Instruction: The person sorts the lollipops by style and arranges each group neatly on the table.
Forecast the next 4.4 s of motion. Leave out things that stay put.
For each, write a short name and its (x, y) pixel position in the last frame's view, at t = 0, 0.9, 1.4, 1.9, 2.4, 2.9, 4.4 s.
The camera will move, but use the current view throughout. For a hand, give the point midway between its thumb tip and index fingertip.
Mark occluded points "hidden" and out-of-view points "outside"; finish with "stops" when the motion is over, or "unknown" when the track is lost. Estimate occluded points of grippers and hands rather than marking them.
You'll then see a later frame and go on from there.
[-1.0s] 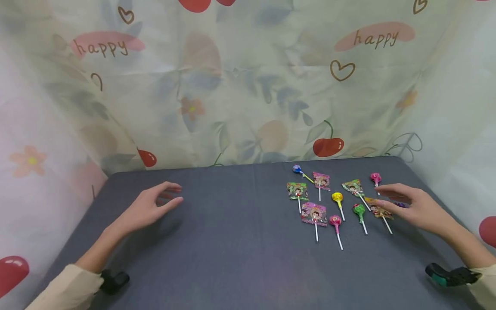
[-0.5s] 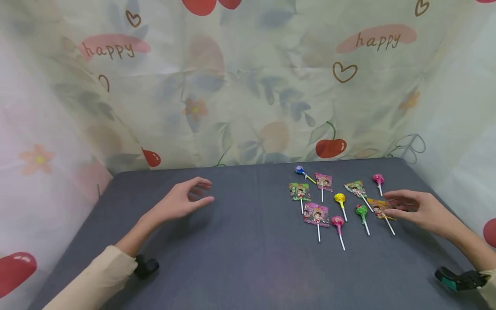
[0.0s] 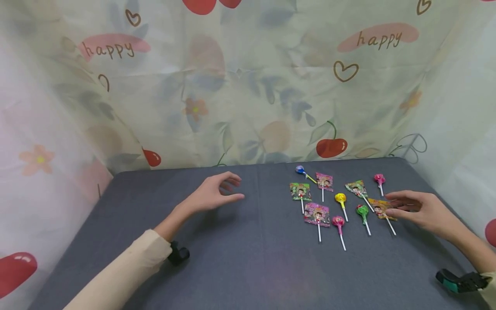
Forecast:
left hand: (243, 188) (282, 185) (286, 184) (292, 183) (296, 183) (297, 184) (299, 189)

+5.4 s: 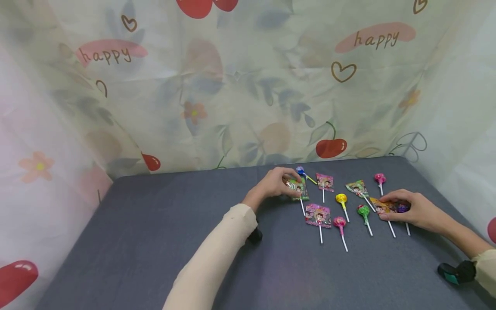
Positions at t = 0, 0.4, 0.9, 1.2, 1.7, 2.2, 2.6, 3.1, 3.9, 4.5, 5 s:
flat lollipop in green wrapper: (298, 189) (297, 186) (294, 180) (284, 181) (257, 190) (232, 192) (210, 194) (194, 199) (190, 201) stops
left hand: (299, 187) (298, 185) (296, 179) (284, 178) (258, 188) (233, 190) (213, 192) (197, 196) (194, 197) stops

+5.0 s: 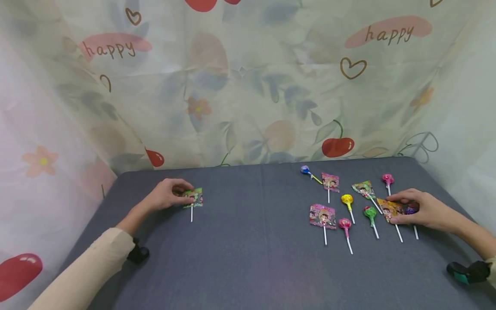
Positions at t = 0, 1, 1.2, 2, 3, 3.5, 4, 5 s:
flat lollipop in orange wrapper: (392, 210) (396, 210) (398, 208) (358, 189) (291, 189) (262, 195) (235, 197) (212, 196)
right hand: (385, 207) (386, 202) (386, 198) (351, 181) (288, 185) (260, 190) (235, 190) (213, 188)

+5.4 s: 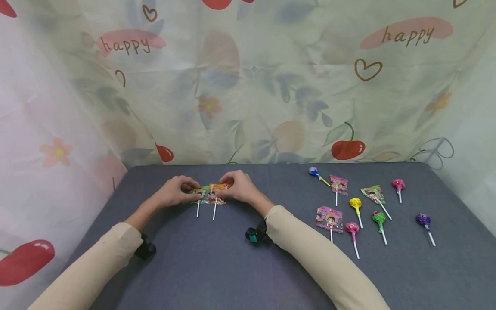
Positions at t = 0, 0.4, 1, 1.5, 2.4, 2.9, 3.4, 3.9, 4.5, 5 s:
right hand: (219, 188) (219, 188) (219, 188) (228, 184) (298, 195) (324, 203) (326, 212) (323, 214) (321, 213) (321, 207)

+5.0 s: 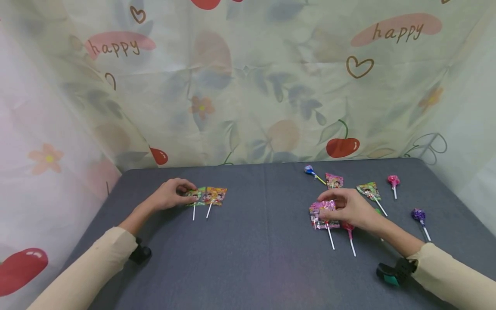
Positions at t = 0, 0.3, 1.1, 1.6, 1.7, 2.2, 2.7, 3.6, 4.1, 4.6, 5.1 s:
flat lollipop in purple-pink wrapper: (324, 215) (316, 210) (287, 202) (275, 201) (272, 201) (254, 198) (244, 195) (236, 197) stops
right hand: (317, 206) (309, 200) (285, 195) (273, 194) (270, 194) (253, 191) (243, 189) (235, 189) stops

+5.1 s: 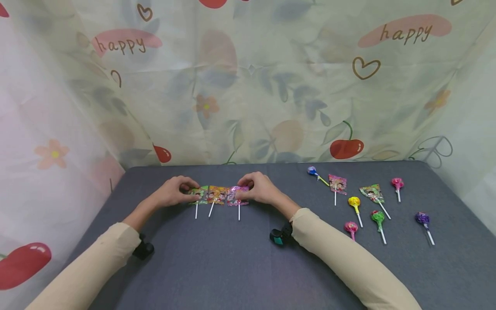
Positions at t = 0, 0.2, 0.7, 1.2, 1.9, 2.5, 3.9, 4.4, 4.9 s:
right hand: (237, 189) (238, 188) (256, 183) (290, 179) (330, 176) (335, 176) (331, 183) (333, 182) (336, 176)

